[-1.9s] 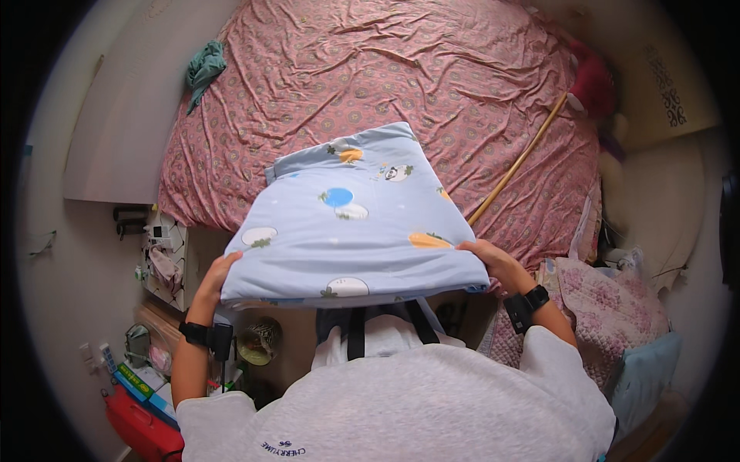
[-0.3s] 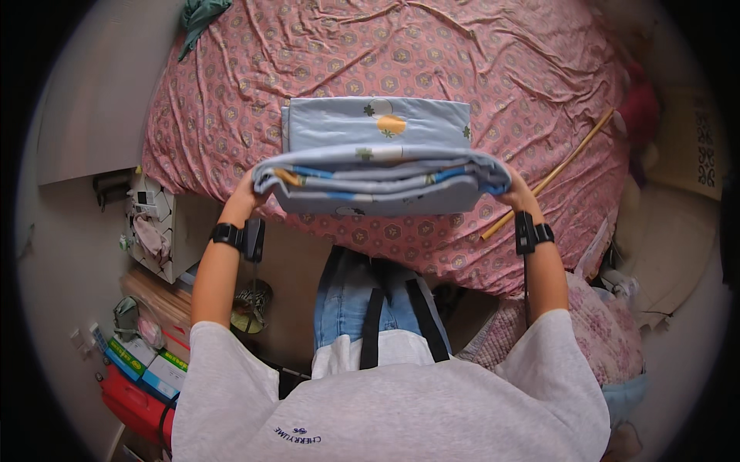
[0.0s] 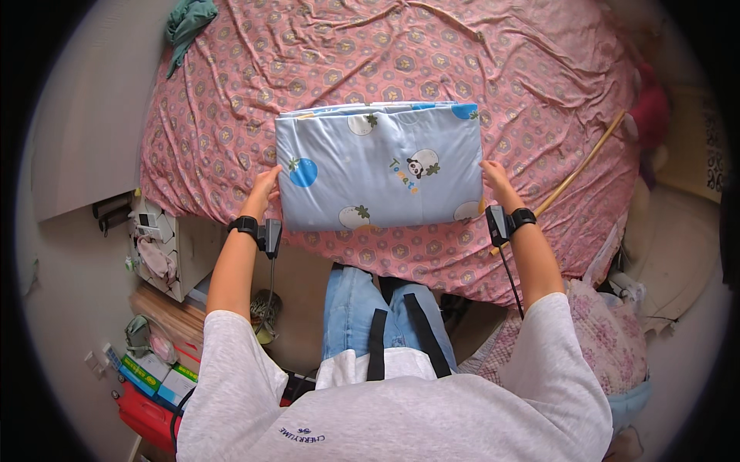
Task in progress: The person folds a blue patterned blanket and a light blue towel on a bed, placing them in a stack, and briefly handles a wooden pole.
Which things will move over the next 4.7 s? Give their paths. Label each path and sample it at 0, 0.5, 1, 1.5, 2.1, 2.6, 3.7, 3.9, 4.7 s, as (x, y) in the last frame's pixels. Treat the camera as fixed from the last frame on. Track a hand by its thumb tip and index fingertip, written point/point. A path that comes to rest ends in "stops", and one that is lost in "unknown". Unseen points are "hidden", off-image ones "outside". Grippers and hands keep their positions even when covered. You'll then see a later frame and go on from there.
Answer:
blue patterned blanket: (379, 167) (376, 171) (400, 206) (502, 334) (620, 421) (606, 414) (606, 420) stops
left hand: (282, 168)/(279, 172) (298, 179)/(295, 188) (346, 228)/(348, 211) (469, 332)/(481, 313) (647, 447)/(654, 436) (622, 418)/(635, 409) (485, 287)/(486, 275) (473, 269)/(472, 259) (497, 253)/(489, 250)
right hand: (479, 161)/(483, 165) (464, 170)/(473, 177) (459, 236)/(457, 223) (516, 408)/(516, 397) outside (587, 458)/(588, 459) (558, 331)/(555, 324) (521, 298)/(516, 294) (514, 292)/(507, 291)

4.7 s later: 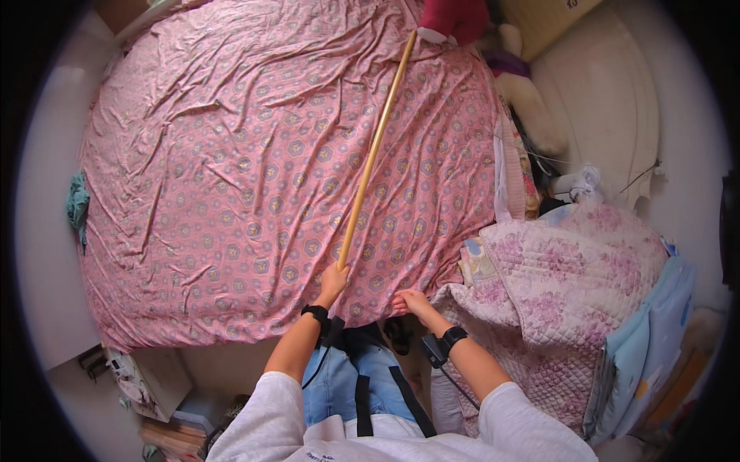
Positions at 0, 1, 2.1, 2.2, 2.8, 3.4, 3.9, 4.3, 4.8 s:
long wooden pole: (376, 144) (243, 305) hidden hidden hidden hidden hidden hidden (120, 450)
left hand: (348, 266)/(343, 268) (212, 408)/(200, 402) unknown
right hand: (402, 293)/(396, 295) (276, 262)/(256, 247) unknown

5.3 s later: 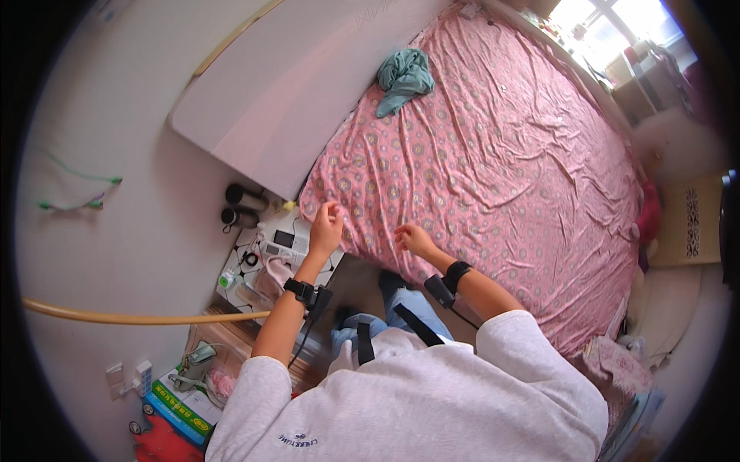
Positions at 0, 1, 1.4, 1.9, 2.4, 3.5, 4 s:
light blue-green towel: (404, 77) (404, 77) (405, 79) (409, 108) (419, 139) (412, 368) (416, 426)
left hand: (340, 214)/(336, 204) (374, 186)/(367, 163) (375, 187)/(367, 164) (395, 202)/(390, 211) (389, 198)/(393, 197) (391, 397)/(369, 367) (391, 432)/(372, 415)
right hand: (404, 235)/(396, 234) (401, 126)/(398, 131) (393, 123)/(394, 128) (405, 257)/(412, 264) (433, 210)/(421, 218) (398, 378)/(409, 365) (447, 305)/(442, 304)

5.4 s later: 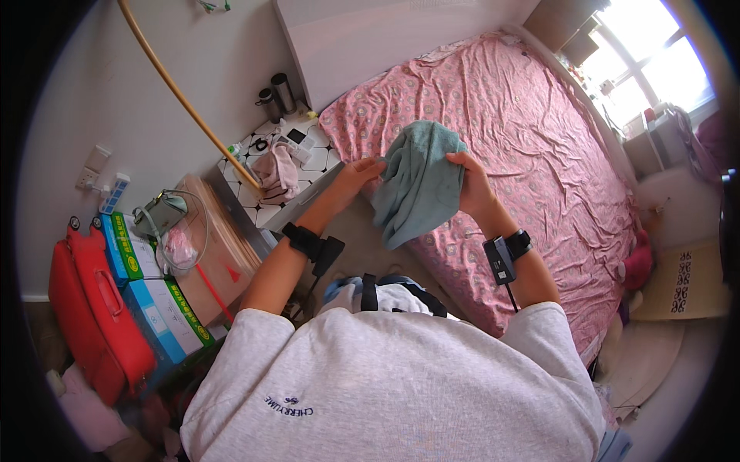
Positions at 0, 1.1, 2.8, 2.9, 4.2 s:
light blue-green towel: (419, 181) (377, 202) (382, 134) (392, 126) (474, 189)
left hand: (378, 162)/(385, 166) (235, 174)/(239, 176) (161, 74)/(176, 73) (166, 61)/(183, 59) (332, 156)/(335, 160)
right hand: (451, 155)/(428, 154) (527, 174)/(517, 177) (642, 185)/(638, 173) (652, 188)/(648, 174) (551, 309)/(551, 304)

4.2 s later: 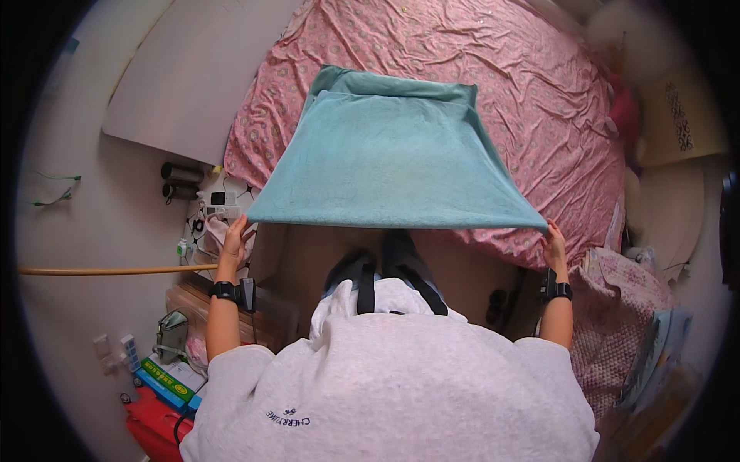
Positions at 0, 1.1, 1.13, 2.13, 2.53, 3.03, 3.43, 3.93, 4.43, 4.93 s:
light blue-green towel: (393, 156) (443, 28) (448, 17) (416, 19) (415, 6) (414, 23) outside (420, 51) (394, 146) (398, 107)
left hand: (243, 218)/(250, 215) (192, 18)/(193, 24) (186, 10)/(187, 17) outside outside outside outside (215, 87)/(221, 88) (249, 202)/(250, 206) (280, 80)/(279, 88)
right hand: (551, 226)/(548, 219) (634, 86)/(633, 78) (643, 83)/(643, 74) (632, 54)/(629, 46) (623, 67)/(618, 59) (623, 63)/(620, 55) (637, 33)/(635, 28) (585, 157)/(584, 151) (512, 255)/(511, 253) (527, 146)/(525, 146)

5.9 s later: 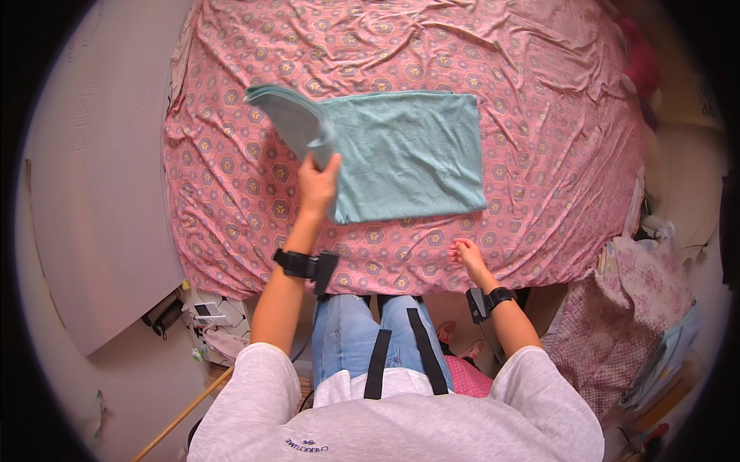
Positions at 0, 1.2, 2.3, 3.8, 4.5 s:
light blue-green towel: (387, 154) (413, 179) (423, 275) (616, 349) (690, 379)
left hand: (338, 159)/(332, 156) (367, 236)/(361, 232) (401, 276)/(404, 272) (620, 328)/(626, 314) unknown
right hand: (458, 243)/(455, 240) (461, 210)/(462, 213) (478, 274)/(438, 270) (626, 367)/(623, 354) (667, 420)/(670, 415)

